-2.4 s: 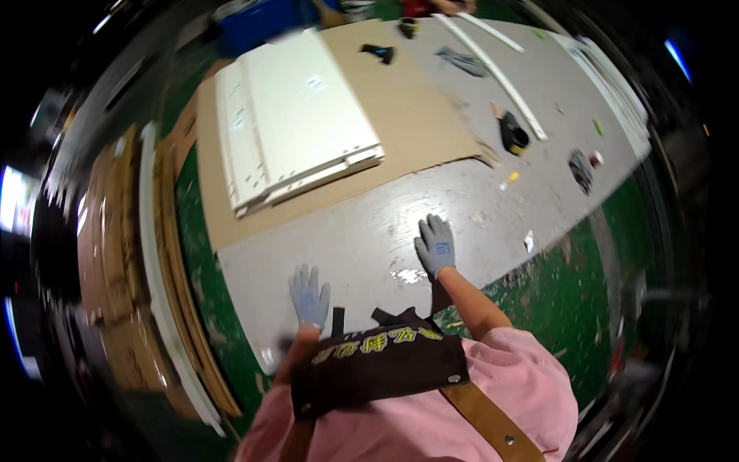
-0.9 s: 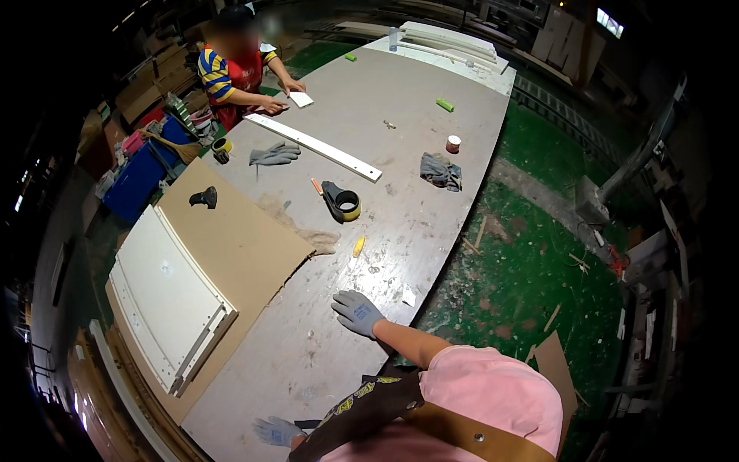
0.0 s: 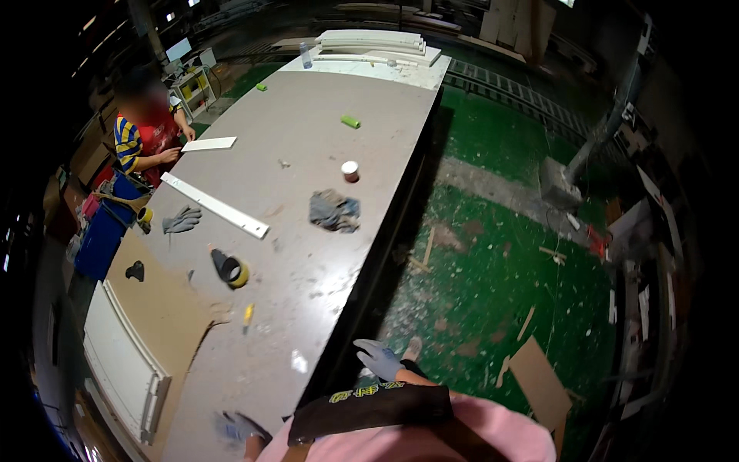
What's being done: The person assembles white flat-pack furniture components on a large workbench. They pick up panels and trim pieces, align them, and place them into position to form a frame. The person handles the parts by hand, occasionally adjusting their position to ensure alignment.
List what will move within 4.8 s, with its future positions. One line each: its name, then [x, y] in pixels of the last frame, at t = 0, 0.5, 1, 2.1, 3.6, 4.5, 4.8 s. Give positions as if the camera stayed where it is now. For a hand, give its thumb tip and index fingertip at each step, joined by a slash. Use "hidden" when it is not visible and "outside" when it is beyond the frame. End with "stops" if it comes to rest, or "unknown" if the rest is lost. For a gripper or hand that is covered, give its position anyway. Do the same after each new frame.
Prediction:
long white rail: [361, 61] [361, 61] [361, 61] [361, 61] [334, 71] [207, 292] [186, 336]
left hand: [232, 411]/[222, 412] [398, 248]/[393, 227] [420, 155]/[413, 142] [419, 152]/[398, 144] [436, 196]/[424, 202] [460, 375]/[459, 384] [425, 408]/[422, 417]
right hand: [358, 354]/[355, 342] [462, 246]/[458, 239] [487, 192]/[487, 186] [400, 76]/[399, 71] [386, 108]/[376, 113] [279, 330]/[271, 331] [233, 364]/[232, 361]

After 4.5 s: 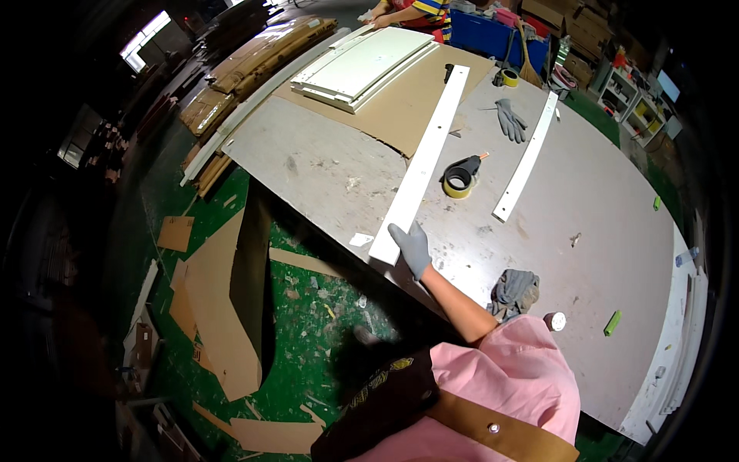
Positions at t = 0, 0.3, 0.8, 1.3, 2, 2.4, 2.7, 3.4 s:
long white rail: [428, 154] [389, 131] [394, 94] [402, 86] [539, 213] [590, 261] stops
left hand: [316, 379]/[309, 375] [298, 339]/[292, 333] [293, 266]/[288, 258] [293, 242]/[287, 235] [260, 236]/[258, 230] [219, 253]/[217, 251] [242, 202]/[241, 198] [312, 94]/[320, 81]
right hand: [391, 225]/[394, 217] [362, 176]/[368, 176] [365, 126]/[376, 136] [390, 120]/[391, 127] [510, 235]/[508, 236] [511, 229]/[523, 234] [411, 169]/[427, 162] [379, 174]/[392, 171]

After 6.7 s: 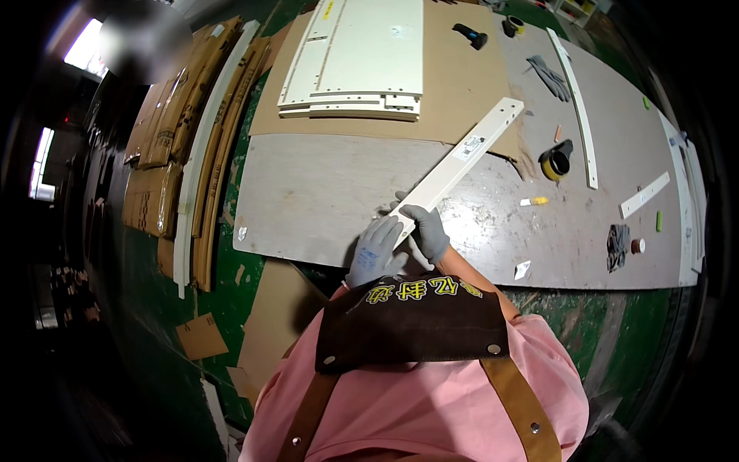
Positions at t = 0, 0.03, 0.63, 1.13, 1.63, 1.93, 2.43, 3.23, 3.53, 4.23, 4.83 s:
white strip with drilled holes: [460, 159] [462, 160] [460, 131] [423, 60] [422, 68] stops
left hand: [403, 254]/[400, 224] [406, 257]/[404, 227] [389, 203]/[377, 187] [395, 184]/[382, 169] [396, 187]/[382, 174] [397, 187]/[385, 172] [409, 176]/[394, 163] [338, 296]/[317, 298] [372, 322]/[367, 325] [334, 322]/[334, 324] [334, 315]/[335, 316]
right hand: [406, 205]/[398, 193] [410, 209]/[402, 196] [447, 174]/[446, 170] [417, 91]/[422, 89] [429, 116]/[431, 109] [403, 201]/[401, 183] [417, 215]/[417, 195] [423, 206]/[426, 188] [424, 204]/[420, 187] [447, 205]/[449, 191] [530, 214]/[533, 198]

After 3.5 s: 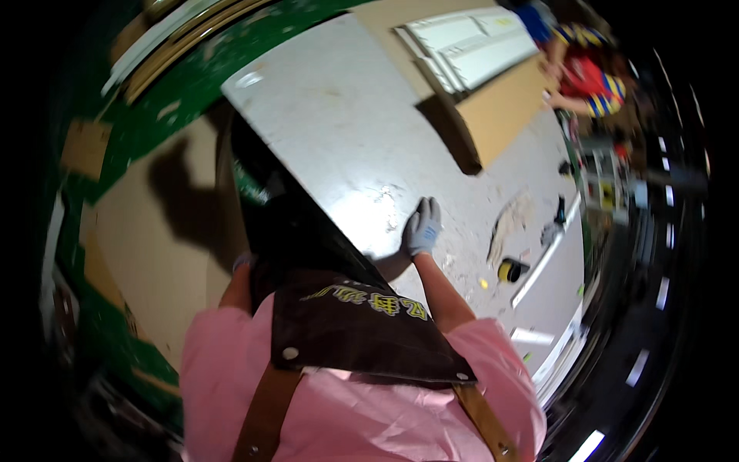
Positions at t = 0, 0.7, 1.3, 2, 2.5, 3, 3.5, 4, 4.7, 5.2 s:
white strip with drilled holes: [511, 137] [511, 137] [511, 137] [511, 137] [524, 166] [525, 158] [441, 86] [442, 88] [430, 63] [444, 58]
left hand: [261, 256]/[253, 254] [234, 233]/[229, 233] [243, 228]/[240, 228] [245, 215]/[243, 212] [243, 238]/[239, 233] [248, 239]/[243, 234] [246, 235]/[241, 231] [241, 208]/[235, 203] [281, 67]/[278, 49] [391, 43]/[394, 25]
right hand: [417, 215]/[426, 201] [433, 233]/[440, 225] [461, 286]/[472, 278] [474, 155]/[481, 160] [498, 196]/[495, 194] [517, 238]/[516, 226] [489, 156]/[485, 151] [492, 157]/[487, 151] [406, 149]/[397, 138] [401, 123]/[399, 118]

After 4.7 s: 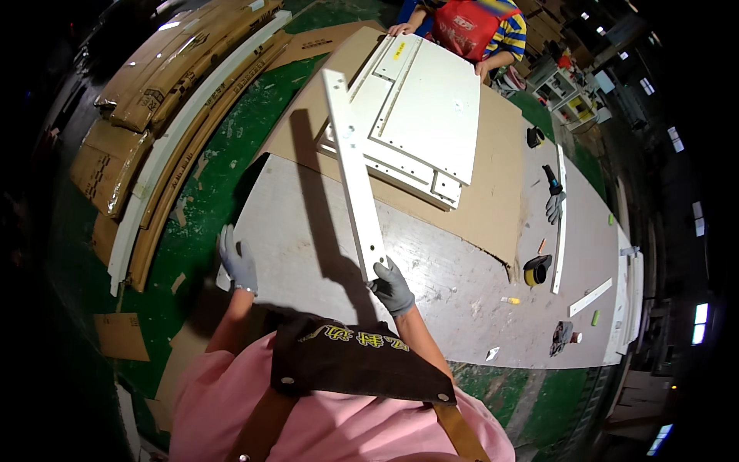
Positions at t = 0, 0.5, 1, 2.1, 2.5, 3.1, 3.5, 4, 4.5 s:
white strip with drilled holes: [352, 173] [360, 152] [364, 125] [378, 81] stops
white slat with yellow label: [396, 55] [396, 55] [396, 55] [396, 55] [396, 55] [396, 55] [396, 55] [422, 116] [425, 137]
large white grooved panel: [433, 109] [433, 109] [433, 109] [433, 109] [433, 109] [433, 109] [433, 109] [430, 135] [432, 156]
left hand: [243, 241]/[231, 227] [312, 159]/[303, 139] [319, 163]/[315, 150] [319, 166]/[307, 146] [321, 164]/[309, 145] [318, 165]/[306, 147] [311, 142]/[298, 130] [385, 133]/[385, 101] [387, 140]/[390, 111]
right hand: [380, 266]/[368, 256] [362, 247]/[360, 236] [349, 186]/[346, 182] [405, 197]/[422, 184] [388, 196]/[404, 176] [437, 226]/[452, 224] [452, 179]/[458, 188] [458, 194]/[455, 207] [469, 225]/[467, 237]

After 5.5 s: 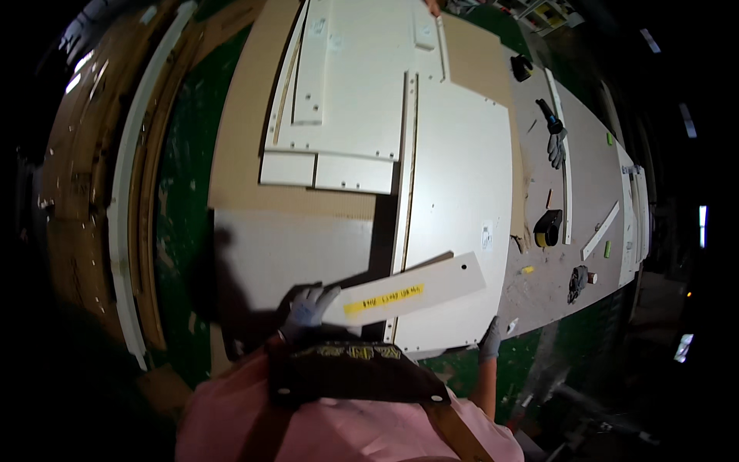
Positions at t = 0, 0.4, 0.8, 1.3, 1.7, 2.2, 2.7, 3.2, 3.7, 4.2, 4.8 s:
white slat with yellow label: [401, 293] [381, 259] [320, 241] [320, 257] [319, 279] [319, 279] [319, 279] [318, 269] [367, 298] [492, 216] [485, 174]
large white grooved panel: [453, 208] [450, 212] [447, 242] [456, 242] [449, 240] [495, 256] [510, 251] [519, 247] stops
short white slat with white sticker: hidden hidden hidden hidden hidden [453, 213] [453, 213] [453, 213] [453, 213] [453, 213] [426, 93]
left hand: [343, 328]/[333, 286] [333, 320]/[315, 280] [291, 308]/[276, 282] [271, 296]/[258, 273] [339, 303]/[333, 284] [461, 324]/[447, 315] [474, 303]/[455, 299] [321, 286]/[304, 261] [333, 301]/[337, 267] [368, 232]/[356, 204] [446, 146]/[422, 112]
right hand: [497, 316]/[485, 312] [472, 325]/[461, 325] [454, 354]/[438, 355] [451, 340]/[435, 345] [452, 327]/[441, 333] [496, 321]/[480, 323] [524, 314]/[522, 318] [454, 280]/[470, 261] [425, 285]/[447, 251] [481, 243]/[472, 242] [479, 198]/[472, 209]

